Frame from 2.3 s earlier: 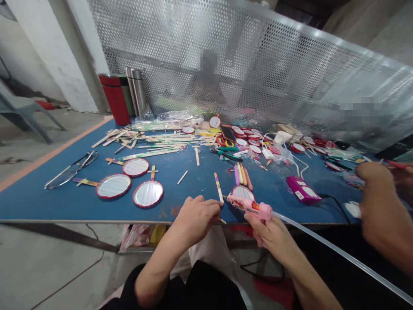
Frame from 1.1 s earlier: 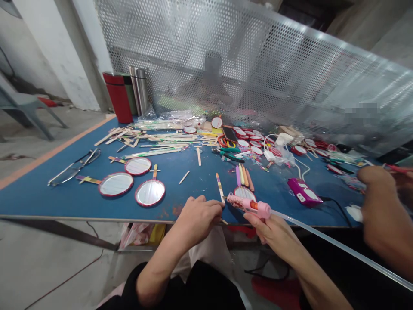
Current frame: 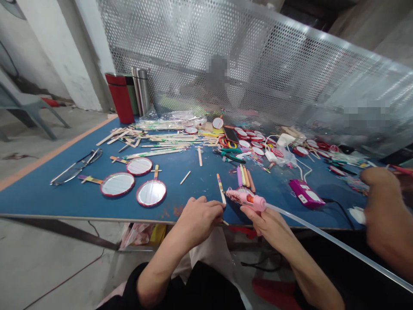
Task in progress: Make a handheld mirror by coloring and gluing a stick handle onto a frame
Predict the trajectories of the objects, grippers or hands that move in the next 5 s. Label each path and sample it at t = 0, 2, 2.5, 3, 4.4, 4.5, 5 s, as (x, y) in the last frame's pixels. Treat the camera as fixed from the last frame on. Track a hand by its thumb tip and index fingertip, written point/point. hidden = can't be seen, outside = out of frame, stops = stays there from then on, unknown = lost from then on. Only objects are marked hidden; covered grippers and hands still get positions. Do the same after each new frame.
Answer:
pink hot glue gun: (249, 200) hidden hidden hidden (255, 207) (255, 206) (264, 202)
long translucent glue stick: (336, 242) hidden hidden hidden (346, 240) (346, 239) (354, 252)

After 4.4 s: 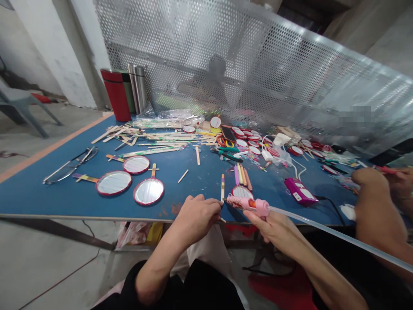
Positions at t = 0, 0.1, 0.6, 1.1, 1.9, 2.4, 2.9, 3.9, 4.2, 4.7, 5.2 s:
pink hot glue gun: (252, 204) (251, 204) (261, 200) (238, 184) (204, 181) (205, 181) (202, 182) (207, 184) (209, 187) (255, 189) (254, 205)
long translucent glue stick: (338, 234) (337, 234) (345, 245) (292, 222) (260, 196) (294, 206) (289, 208) (266, 221) (281, 240) (347, 233) (339, 240)
short plain wooden stick: (223, 220) (223, 219) (223, 220) (219, 224) (216, 218) (216, 219) (208, 211) (210, 218) (208, 225) (214, 236) (224, 229)
left hand: (219, 215)/(217, 218) (219, 215)/(216, 218) (219, 214)/(216, 219) (217, 220)/(213, 227) (214, 211)/(207, 222) (213, 212)/(207, 223) (206, 204)/(206, 215) (208, 212)/(203, 224) (207, 217)/(203, 226) (212, 229)/(209, 237) (222, 222)/(218, 227)
right hand: (245, 213)/(259, 232) (244, 213)/(255, 231) (248, 205)/(254, 226) (234, 188)/(222, 198) (242, 181)/(229, 181) (252, 186)/(245, 189) (240, 188)/(237, 194) (212, 194)/(206, 195) (208, 198)/(203, 192) (242, 194)/(237, 197) (247, 208)/(246, 222)

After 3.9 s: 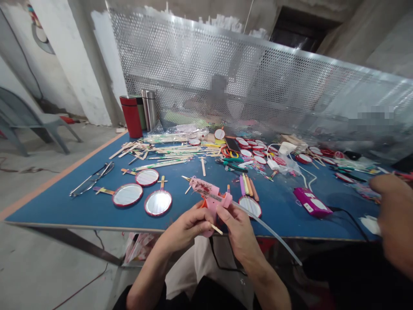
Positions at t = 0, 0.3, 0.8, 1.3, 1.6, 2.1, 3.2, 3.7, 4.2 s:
pink hot glue gun: (212, 195) (214, 198) (259, 200) (261, 216) (259, 214) (258, 216) (262, 221) (272, 221) (259, 234)
long translucent glue stick: (271, 232) (289, 254) (356, 247) (350, 254) (344, 253) (342, 253) (349, 258) (360, 272) (328, 287)
colored craft stick handle: (228, 189) (228, 189) (228, 189) (229, 199) stops
short plain wooden stick: (217, 229) (215, 236) (220, 247) (232, 241) (232, 241) (232, 241) (232, 242) (229, 224) (220, 207)
left hand: (214, 222)/(210, 235) (213, 228)/(210, 237) (218, 240)/(216, 249) (229, 234)/(226, 239) (229, 235)/(226, 240) (231, 237)/(227, 240) (230, 236)/(226, 240) (222, 220)/(224, 228) (215, 207)/(215, 218)
right hand: (217, 205)/(212, 206) (214, 209)/(209, 203) (247, 205)/(242, 208) (254, 219)/(255, 235) (251, 218)/(253, 234) (250, 220)/(257, 241) (253, 225)/(260, 250) (262, 225)/(262, 242) (249, 242)/(248, 253)

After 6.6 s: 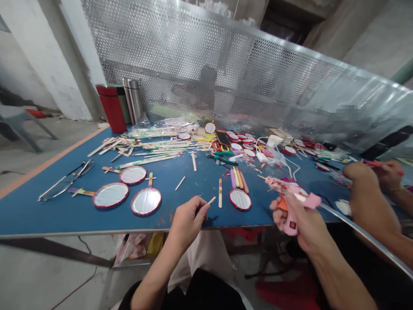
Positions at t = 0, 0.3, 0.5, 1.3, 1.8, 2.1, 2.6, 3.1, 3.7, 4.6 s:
pink hot glue gun: (294, 193) (278, 184) (271, 180) (264, 183) stops
long translucent glue stick: (365, 232) (333, 212) (319, 202) stops
short plain wooden stick: (211, 201) (213, 202) (214, 203) (214, 204) (214, 205) (214, 206) (213, 206) (214, 211) stops
round red-rimmed mirror: (240, 200) (240, 200) (240, 200) (240, 200) (240, 198) (245, 200) (221, 205) (221, 205) (219, 201) (219, 201)
left hand: (207, 204)/(206, 215) (209, 206)/(208, 216) (209, 206)/(207, 217) (209, 208)/(210, 217) (210, 209)/(210, 217) (209, 209)/(210, 217) (208, 211)/(209, 219) (210, 214)/(211, 222) stops

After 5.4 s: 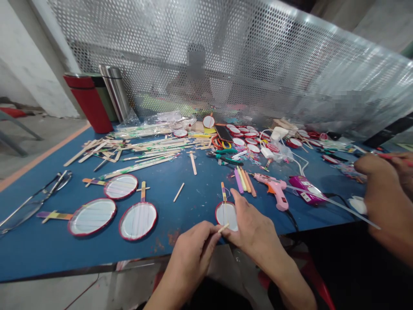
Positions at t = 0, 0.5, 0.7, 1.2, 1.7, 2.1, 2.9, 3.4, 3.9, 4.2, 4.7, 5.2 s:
short plain wooden stick: (223, 228) (223, 226) (222, 227) (224, 228) (229, 235) (232, 240) (231, 241) (227, 233) (230, 239) (235, 251) (235, 251) (232, 244)
left hand: (216, 233)/(221, 239) (215, 228)/(219, 238) (213, 228)/(216, 240) (215, 230)/(218, 240) (219, 235)/(222, 245) (222, 239)/(225, 247) (222, 240)/(225, 248) (218, 231)/(221, 241) (221, 237)/(224, 246) (226, 247)/(225, 253) (226, 248)/(225, 253) (220, 240)/(224, 249)
right hand: (220, 220)/(230, 190) (226, 220)/(235, 207) (228, 223)/(234, 208) (227, 223)/(235, 209) (234, 192)/(232, 195) (229, 192)/(229, 195) (228, 185)/(229, 189) (234, 193)/(234, 197) (236, 196)/(235, 200) (238, 198)/(237, 203) (242, 197)/(242, 197) (240, 191)/(237, 194)

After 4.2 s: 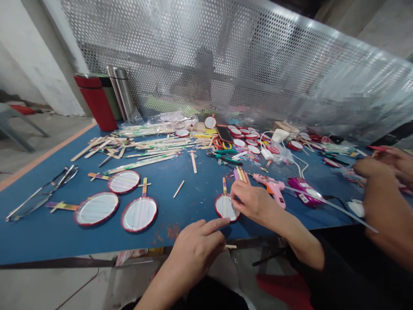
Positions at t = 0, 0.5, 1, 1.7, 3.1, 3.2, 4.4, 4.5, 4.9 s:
short plain wooden stick: (230, 246) (231, 247) (228, 239) (215, 216) (214, 214) (214, 214) (215, 216) stops
left hand: (222, 242)/(221, 248) (222, 243)/(221, 248) (217, 235)/(220, 244) (209, 217)/(208, 229) (210, 217)/(208, 230) (209, 218)/(208, 230) stops
right hand: (236, 197)/(235, 201) (239, 196)/(239, 195) (238, 189)/(235, 192) (234, 210)/(231, 212) (253, 211)/(249, 215) (253, 211)/(249, 216) (213, 214)/(237, 189) (213, 213)/(238, 189) (218, 210)/(238, 189)

